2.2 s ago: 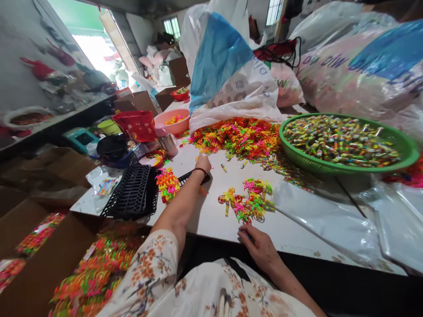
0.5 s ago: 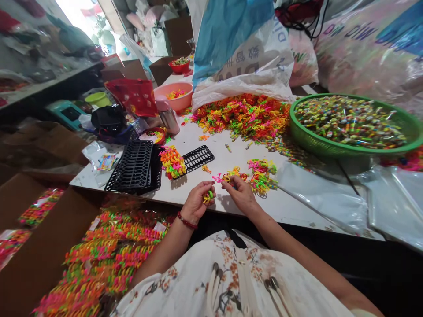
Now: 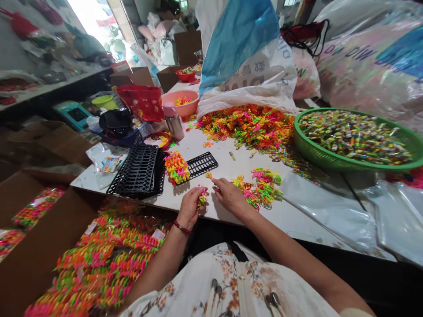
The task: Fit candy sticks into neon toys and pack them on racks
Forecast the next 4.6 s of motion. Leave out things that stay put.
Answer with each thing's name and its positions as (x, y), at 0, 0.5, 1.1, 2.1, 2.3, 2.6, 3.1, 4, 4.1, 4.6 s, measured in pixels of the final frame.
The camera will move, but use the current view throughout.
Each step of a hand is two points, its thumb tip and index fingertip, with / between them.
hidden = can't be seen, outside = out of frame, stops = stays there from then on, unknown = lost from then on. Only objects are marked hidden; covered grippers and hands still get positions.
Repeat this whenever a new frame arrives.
bunch of neon toy pieces: (202, 197) (200, 201) (213, 200) (217, 205) (216, 206) (217, 207) (217, 210) (223, 209) (222, 210) (223, 214)
small orange toy piece: (209, 175) (210, 172) (214, 190) (219, 197) (218, 197) (219, 199) hidden hidden hidden hidden
left hand: (206, 187)/(207, 189) (202, 191)/(202, 192) (214, 194)/(213, 194) (221, 201)/(218, 203) (221, 201)/(218, 204) (221, 203)/(218, 205) (217, 199)/(216, 208) (226, 205)/(225, 205) (226, 205)/(225, 207) (227, 211)/(227, 214)
right hand: (215, 189)/(210, 182) (211, 174)/(212, 171) (218, 190)/(220, 186) (223, 192)/(224, 201) (222, 195)/(221, 198) (222, 197)/(222, 201) (221, 199)/(220, 202) (226, 200)/(223, 199) (226, 202)/(223, 200) (227, 205)/(224, 206)

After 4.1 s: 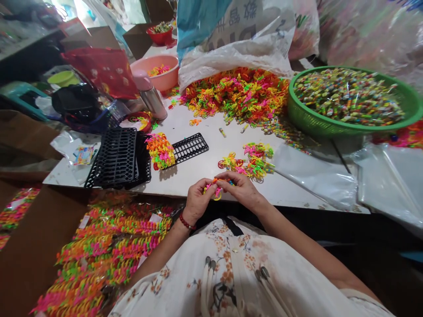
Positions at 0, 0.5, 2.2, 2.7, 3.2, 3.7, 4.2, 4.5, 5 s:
bunch of neon toy pieces: (214, 190) (215, 194) (183, 152) (186, 111) hidden hidden hidden hidden hidden
pink and yellow toy: hidden hidden (218, 193) (221, 189) (225, 184) (229, 169) (213, 174) (212, 175) (218, 178)
left hand: (218, 185)/(218, 186) (219, 191)/(219, 194) (178, 133)/(184, 137) (182, 90)/(184, 92) (187, 46)/(189, 57) (230, 160)/(229, 163) (215, 160)/(212, 166) (211, 160)/(210, 169) (217, 165)/(215, 172)

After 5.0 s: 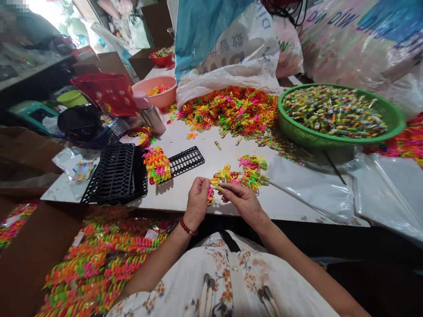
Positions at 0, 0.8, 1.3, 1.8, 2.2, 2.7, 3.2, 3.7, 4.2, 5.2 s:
black plastic rack: (178, 164) (178, 164) (181, 164) (194, 176) (201, 177) (205, 170) (199, 177) (200, 176) (196, 177) (202, 174)
pink and yellow toy: (211, 193) (201, 196) (208, 183) (222, 164) (189, 166) hidden hidden hidden hidden hidden
wrapped candy stick: (218, 188) (208, 197) (211, 188) hidden hidden hidden hidden hidden hidden hidden
yellow and red toy: hidden hidden hidden hidden hidden hidden hidden (235, 160) (211, 162) (198, 182)
left hand: (210, 179)/(209, 186) (194, 176)/(192, 182) (169, 158)/(171, 155) (183, 176)/(182, 169) (182, 176)/(179, 160) (185, 176)/(184, 164) (186, 176)/(187, 165) (190, 177)/(188, 169) (187, 175)/(187, 164) (187, 173)/(189, 162)
right hand: (222, 190)/(218, 185) (209, 200)/(204, 197) (206, 192)/(207, 195) (215, 171)/(217, 172) (185, 171)/(186, 171) (184, 176)/(183, 174) (229, 170)/(228, 168) (241, 162)/(239, 160) (211, 164)/(210, 163) (194, 187)/(193, 183)

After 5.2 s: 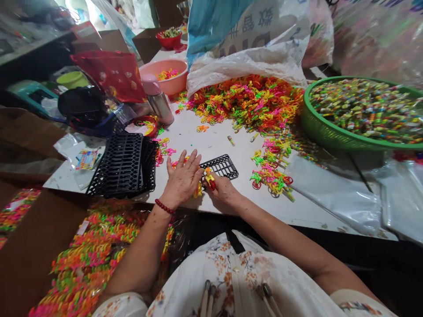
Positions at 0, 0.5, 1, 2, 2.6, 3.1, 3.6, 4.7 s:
black plastic rack: (215, 171) (213, 170) (217, 173) (221, 178) (225, 174) stops
green and orange toy: hidden hidden hidden (217, 163) (208, 171) (208, 177) (211, 185) hidden
left hand: (201, 170)/(202, 157) (202, 171)/(203, 155) (206, 177)/(208, 161) (212, 173)/(209, 153) (211, 172)/(211, 155) (201, 177)/(208, 166) (206, 183)/(215, 169) (208, 184)/(219, 173)
right hand: (206, 184)/(204, 180) (207, 188)/(203, 183) (224, 187)/(220, 182) (216, 168)/(216, 170) (207, 172)/(206, 168) (217, 181)/(211, 178) (211, 176)/(205, 179) (283, 184)/(280, 183)

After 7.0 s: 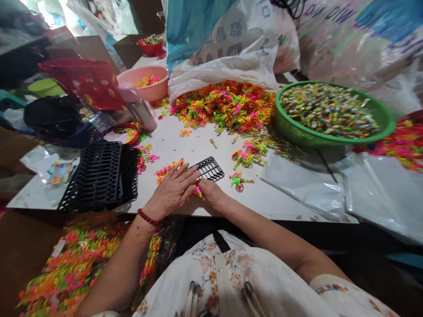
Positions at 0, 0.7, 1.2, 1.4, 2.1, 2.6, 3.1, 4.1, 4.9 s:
black plastic rack: (205, 172) (204, 176) (207, 179) (205, 178) (208, 181) (208, 181) (203, 182) (207, 178) (209, 180)
green toy with red wheel: (238, 181) (234, 181) (198, 167) (194, 171) hidden hidden hidden hidden hidden
green and yellow toy: hidden hidden hidden hidden (250, 158) (243, 153) (210, 178) (202, 188) hidden
left hand: (194, 187)/(201, 174) (192, 173)/(192, 159) (191, 178)/(192, 158) (191, 178)/(191, 158) (194, 181)/(198, 165) (196, 181)/(200, 167) (195, 180)/(199, 165) (195, 180)/(199, 164) (200, 194)/(208, 179)
right hand: (197, 191)/(193, 189) (245, 180)/(241, 180) (195, 173)/(195, 176) (197, 174)/(195, 177) (256, 161)/(250, 159) (252, 152)/(248, 151) (206, 182)/(207, 182) (203, 192)/(199, 192) (227, 164)/(226, 162)

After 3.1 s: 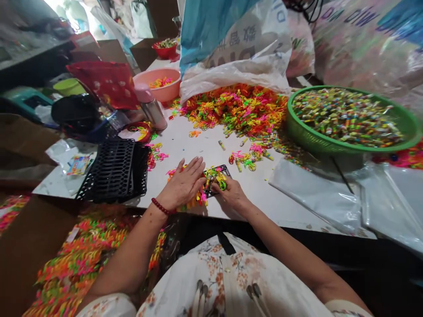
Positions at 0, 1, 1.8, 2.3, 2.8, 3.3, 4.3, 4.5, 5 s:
black plastic rack: (210, 182) (214, 178) (216, 181) (213, 181) (213, 182) (218, 177) (219, 179) (217, 180) (215, 177)
green and yellow toy: (217, 179) (209, 188) hidden hidden hidden hidden hidden hidden hidden
pink and red toy: (235, 158) (235, 158) (236, 157) (222, 163) (212, 163) (205, 175) hidden hidden hidden
bright pink toy: hidden hidden hidden hidden (262, 148) (262, 148) (258, 148) (242, 166) (217, 186)
left hand: (203, 180)/(207, 165) (203, 180)/(208, 164) (207, 194)/(215, 179) (204, 177)/(204, 162) (204, 177)/(205, 160) (204, 178)/(208, 162) (206, 187)/(216, 171) (207, 190)/(214, 173) (204, 191)/(213, 181)
right hand: (213, 183)/(214, 182) (210, 192)/(206, 192) (234, 166)/(234, 164) (223, 169)/(222, 168) (207, 169)/(209, 170) (206, 179)/(203, 175) (263, 156)/(258, 153) (242, 169)/(239, 168) (211, 189)/(211, 191)

